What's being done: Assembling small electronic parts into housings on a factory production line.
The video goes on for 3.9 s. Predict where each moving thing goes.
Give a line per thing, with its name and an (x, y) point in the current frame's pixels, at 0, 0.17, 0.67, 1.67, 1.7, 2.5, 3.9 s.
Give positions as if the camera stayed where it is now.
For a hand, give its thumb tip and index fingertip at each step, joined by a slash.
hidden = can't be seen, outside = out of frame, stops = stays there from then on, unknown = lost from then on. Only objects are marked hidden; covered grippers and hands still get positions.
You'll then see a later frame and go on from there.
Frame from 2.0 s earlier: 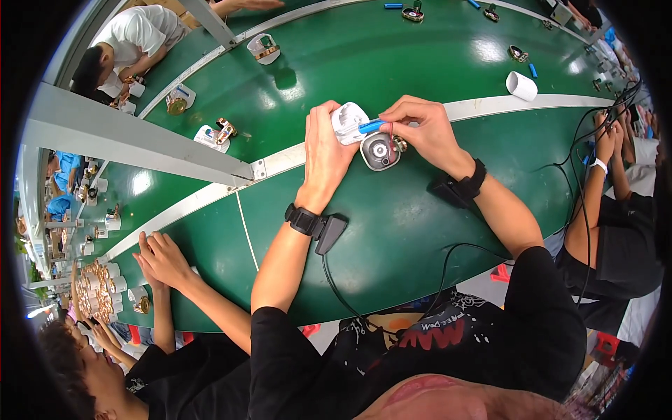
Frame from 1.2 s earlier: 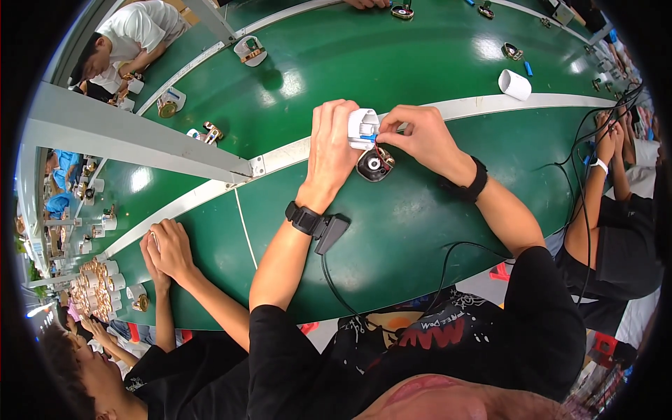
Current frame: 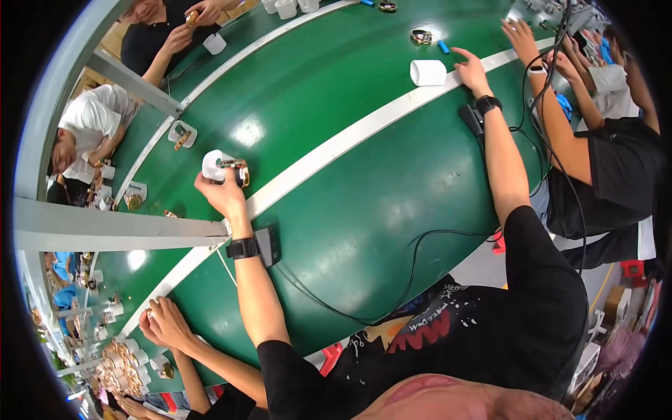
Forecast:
white plastic housing: (427, 72) (427, 72) (427, 72) (311, 142) (308, 144) (304, 151) (322, 150)
speaker assembly with blue battery: (421, 38) (421, 38) (432, 39) (320, 137) (317, 135) (340, 99) (325, 137)
left hand: (230, 162)/(207, 167) (230, 169)/(204, 170) (334, 141)/(321, 117) (329, 154)/(293, 133) (325, 153)/(290, 132) (305, 157)/(284, 135) (341, 164)/(306, 141)
right hand: (460, 61)/(459, 47) (453, 55)/(452, 41) (433, 52)/(438, 53) (322, 149)/(325, 149) (324, 142)/(325, 144) (336, 112)/(325, 108) (338, 168)/(323, 145)

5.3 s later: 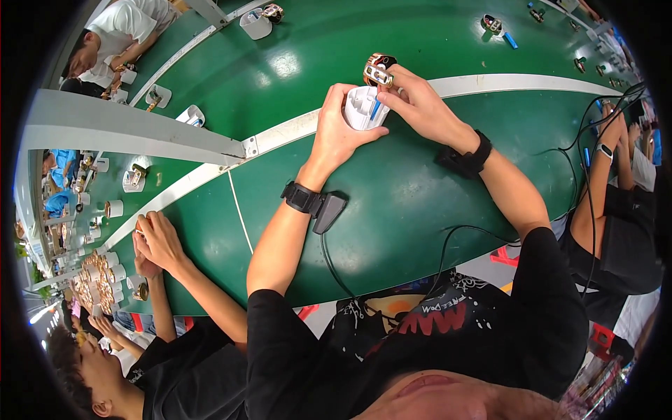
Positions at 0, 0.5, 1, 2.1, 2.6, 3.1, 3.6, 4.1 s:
white plastic housing: (365, 108) (370, 108) (294, 89) (243, 95) (227, 108) stops
speaker assembly with blue battery: (379, 71) (384, 75) (328, 95) (270, 86) (250, 100) stops
speaker assembly with blue battery: (490, 24) (490, 24) (490, 24) (499, 45) (386, 167) (360, 159) (338, 156) (336, 154)
left hand: (385, 130)/(361, 94) (387, 130)/(360, 92) (322, 96)/(289, 77) (261, 95)/(226, 90) (335, 108)/(329, 92) (384, 156)/(384, 129) (383, 144)/(380, 126) (381, 138)/(378, 125)
right hand: (379, 97)/(375, 86) (380, 95)/(381, 90) (456, 42)/(455, 40) (473, 42)/(458, 44) (396, 141)/(387, 139) (396, 131)/(392, 129) (399, 130)/(396, 127) (402, 135)/(399, 130)

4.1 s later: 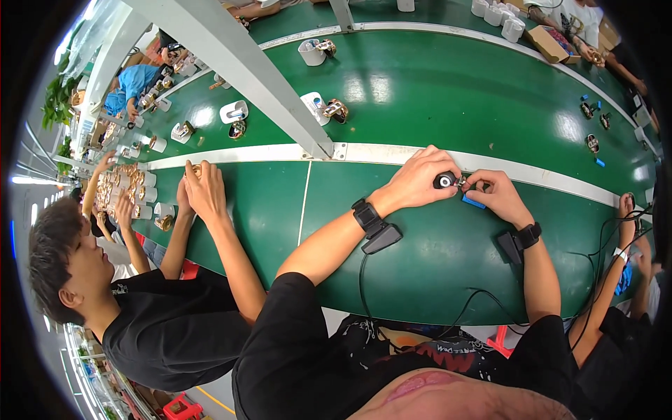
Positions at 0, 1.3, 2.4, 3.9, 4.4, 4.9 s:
speaker assembly with blue battery: (592, 143) (592, 143) (592, 143) (592, 143) (592, 143) (547, 128)
left hand: (452, 191)/(453, 179) (453, 205)/(459, 185) (453, 199)/(458, 186) (447, 178)/(450, 173) stops
right hand: (468, 195)/(467, 190) (473, 197)/(470, 186) (475, 196)/(475, 186) (460, 194)/(461, 192) (470, 188)/(467, 180) (544, 152)/(550, 143)

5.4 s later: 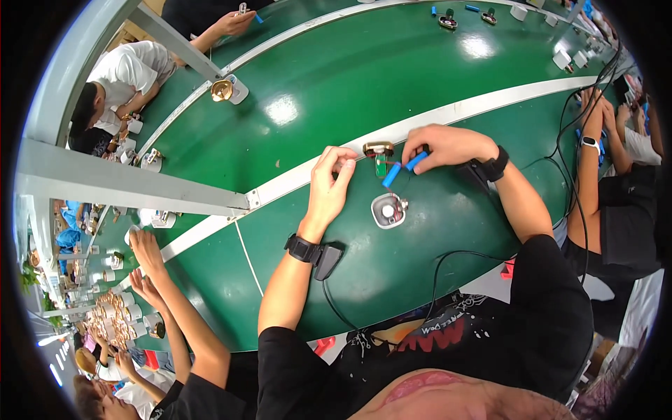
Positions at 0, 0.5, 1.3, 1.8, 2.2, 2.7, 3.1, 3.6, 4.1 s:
speaker assembly with blue battery: (379, 155) (383, 165) (380, 167) (379, 168) (377, 175) (377, 174) (382, 172) (378, 169) (377, 175)
speaker assembly with blue battery: (388, 210) (383, 230) stops
speaker assembly with blue battery: (447, 22) (447, 22) (447, 22) (447, 22) (447, 22) (447, 22) (405, 34) (404, 156) (405, 167)
left hand: (353, 163)/(352, 154) (371, 179)/(370, 151) (369, 175)/(365, 157) (368, 177)/(366, 158) (367, 178)/(363, 164) stops
right hand: (416, 169)/(411, 163) (426, 106)/(425, 107) (429, 103)/(430, 101) (430, 98)/(432, 98) (444, 89)/(443, 88) (435, 77)/(436, 69) (409, 47)/(415, 38) (422, 161)/(423, 154) (466, 87)/(467, 88)

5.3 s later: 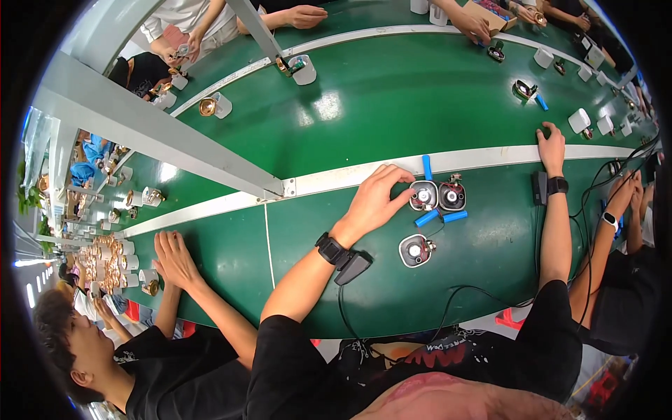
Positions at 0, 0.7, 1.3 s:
right hand: (540, 130)/(544, 123) (538, 129)/(539, 127) (527, 120)/(537, 102)

